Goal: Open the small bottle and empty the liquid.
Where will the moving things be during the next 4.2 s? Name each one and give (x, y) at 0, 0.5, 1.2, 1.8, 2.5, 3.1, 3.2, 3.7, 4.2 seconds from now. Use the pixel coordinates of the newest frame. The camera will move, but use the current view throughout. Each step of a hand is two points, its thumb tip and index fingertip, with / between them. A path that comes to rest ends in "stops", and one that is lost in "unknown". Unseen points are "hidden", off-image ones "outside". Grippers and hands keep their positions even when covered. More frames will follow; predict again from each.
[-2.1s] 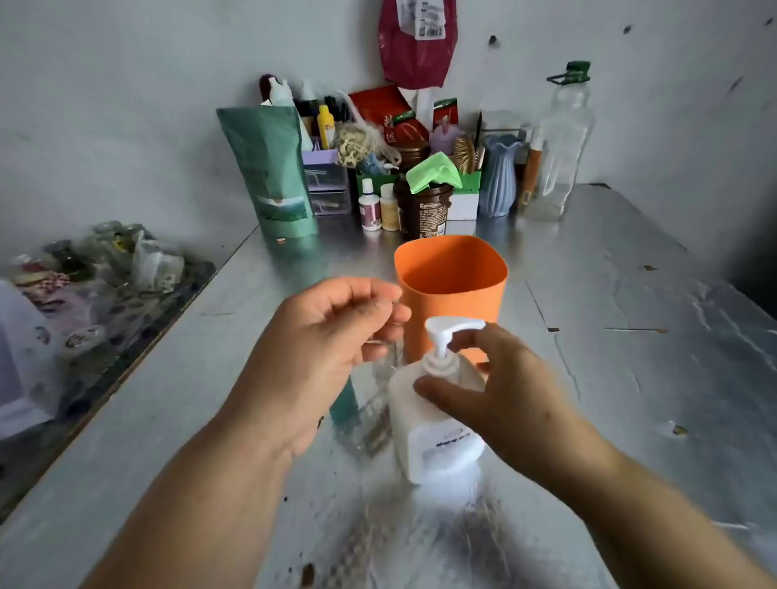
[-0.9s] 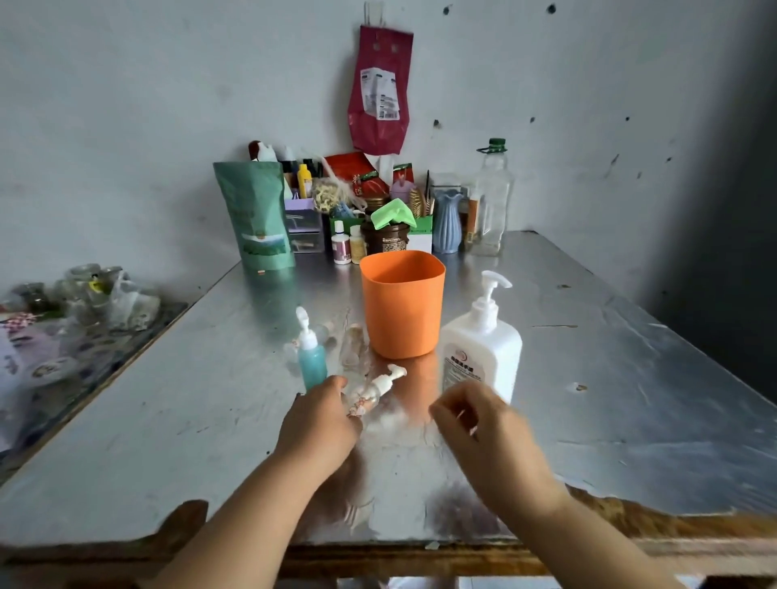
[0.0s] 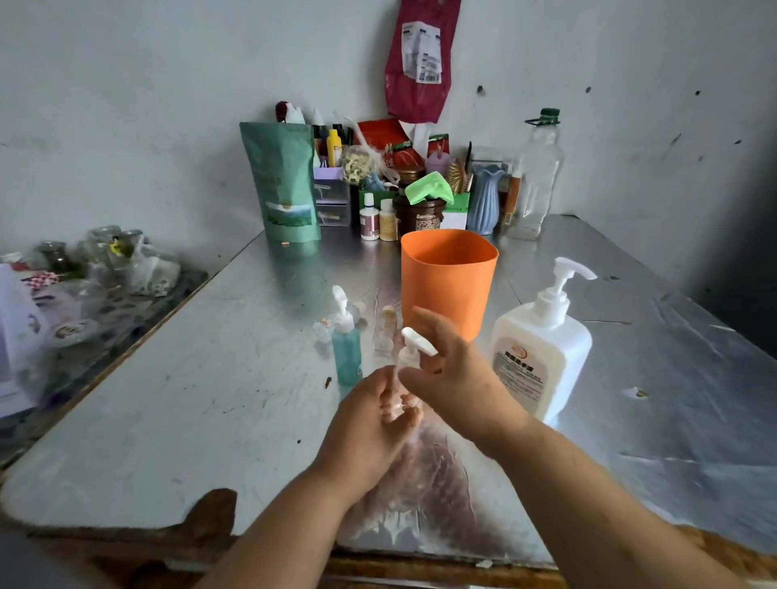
small clear bottle with sticker: (398, 398) (403, 397) (405, 394) (404, 392) (404, 391) (406, 389) (408, 388) (422, 400) (424, 400)
small white pump head with tube: (409, 355) (408, 352) (418, 339) (437, 291) (427, 292) (491, 301) (517, 310) (692, 360) (609, 402)
left hand: (420, 404)/(415, 395) (423, 403)/(425, 378) (419, 405)/(424, 396) (418, 406)/(413, 391) (417, 405)/(415, 384) (420, 409)/(415, 394) (423, 410)/(418, 391) (447, 423)/(427, 386) (443, 425)/(428, 390)
right hand: (397, 366)/(406, 310) (400, 358)/(428, 308) (420, 344)/(412, 310) (431, 288)/(433, 259) (420, 290)/(422, 261) (480, 288)/(503, 251) (502, 298)/(517, 270) (699, 355)/(694, 358) (588, 409)/(604, 378)

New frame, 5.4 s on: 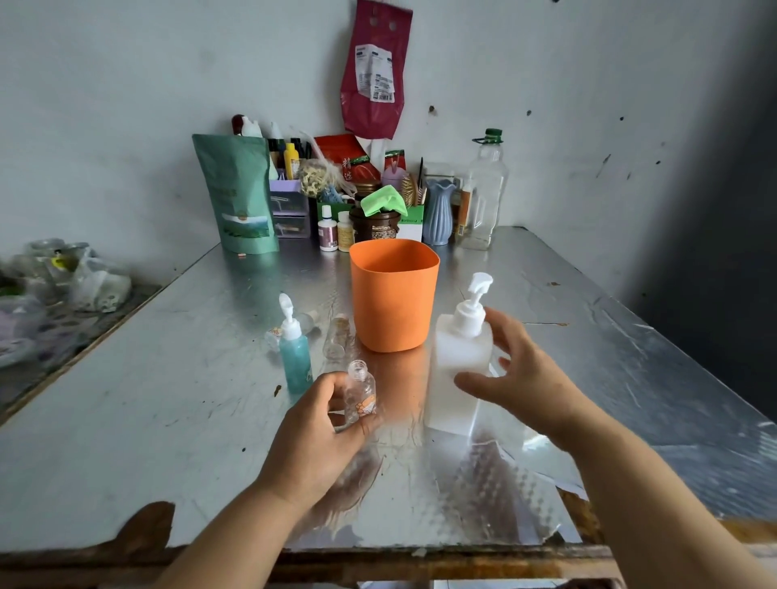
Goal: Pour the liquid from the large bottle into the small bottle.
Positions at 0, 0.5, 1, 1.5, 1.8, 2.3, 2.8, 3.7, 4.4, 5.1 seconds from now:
small clear bottle with sticker: (358, 395) (382, 343) (426, 321) (425, 328) stops
left hand: (387, 419)/(365, 391) (404, 364)/(397, 332) (439, 336)/(433, 300) (435, 348)/(429, 318) (435, 344)/(424, 314) (435, 347)/(430, 314) (435, 342)/(429, 308) (439, 342)/(433, 312) (437, 345)/(430, 311) (438, 348)/(435, 317)
right hand: (450, 381)/(473, 309) (489, 220)/(467, 262) (455, 272)/(450, 286) (449, 280)/(442, 297) (446, 271)/(435, 290) (454, 287)/(439, 293) (435, 241)/(441, 277) (468, 266)/(456, 315) (463, 272)/(435, 325) (466, 280)/(447, 327)

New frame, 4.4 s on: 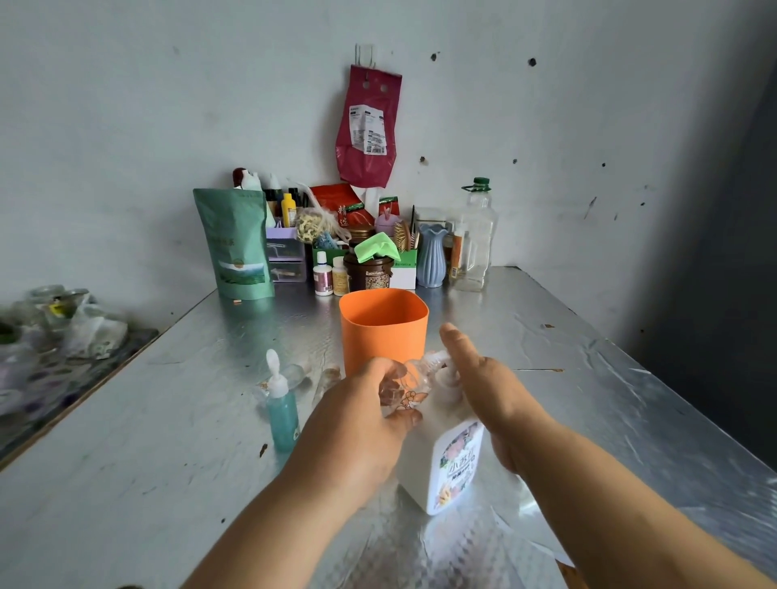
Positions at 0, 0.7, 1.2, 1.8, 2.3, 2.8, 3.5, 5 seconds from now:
left hand: (422, 408)/(414, 372) (423, 411)/(418, 380) (422, 408)/(416, 372) (425, 424)/(405, 388) (416, 422)/(399, 383) (418, 418)/(399, 378) (417, 422)/(404, 386) (416, 414)/(408, 385)
right hand: (447, 330)/(421, 385) (451, 337)/(433, 387) (449, 328)/(421, 387) (446, 325)/(433, 379) (447, 329)/(430, 376) (447, 327)/(438, 373) (443, 331)/(431, 358) (446, 330)/(430, 375)

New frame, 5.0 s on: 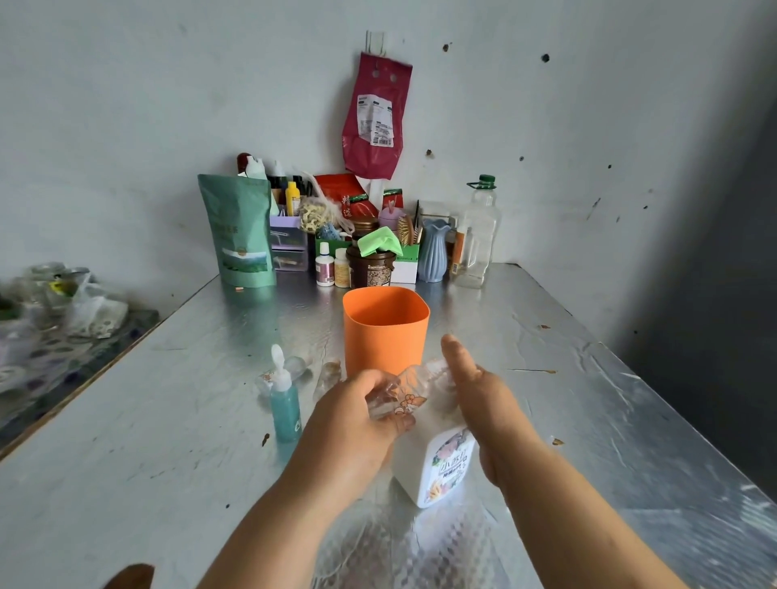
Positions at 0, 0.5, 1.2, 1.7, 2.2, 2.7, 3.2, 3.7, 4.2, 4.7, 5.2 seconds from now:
right hand: (448, 336)/(430, 378) (445, 337)/(427, 377) (446, 335)/(425, 371) (445, 331)/(429, 370) (447, 335)/(432, 372) (449, 333)/(435, 369) (445, 333)/(425, 372) (450, 333)/(434, 363) (443, 332)/(429, 375) (446, 339)/(431, 365) (446, 334)/(428, 375)

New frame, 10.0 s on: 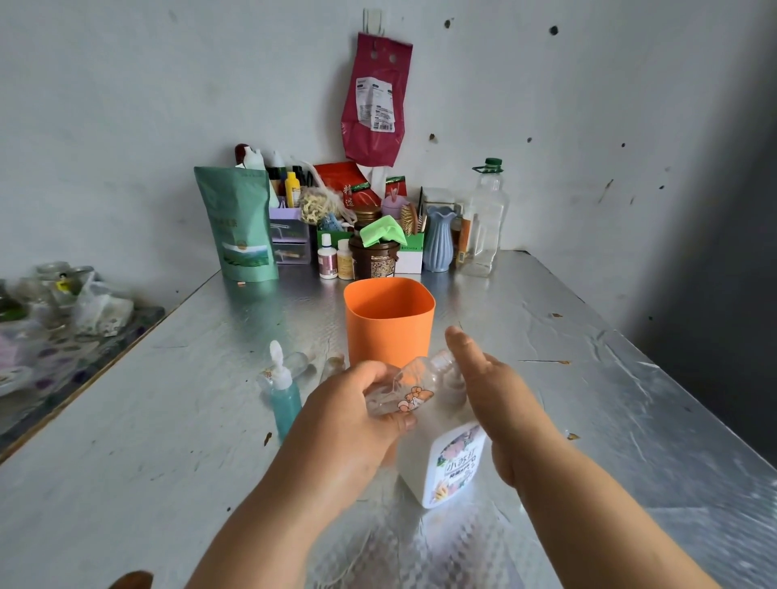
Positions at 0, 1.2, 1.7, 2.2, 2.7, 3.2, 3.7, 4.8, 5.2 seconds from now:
left hand: (413, 417)/(408, 377) (410, 417)/(407, 381) (412, 413)/(409, 379) (411, 419)/(408, 385) (413, 415)/(410, 378) (410, 421)/(409, 386) (413, 413)/(410, 378) (407, 426)/(406, 389) (411, 433)/(410, 395)

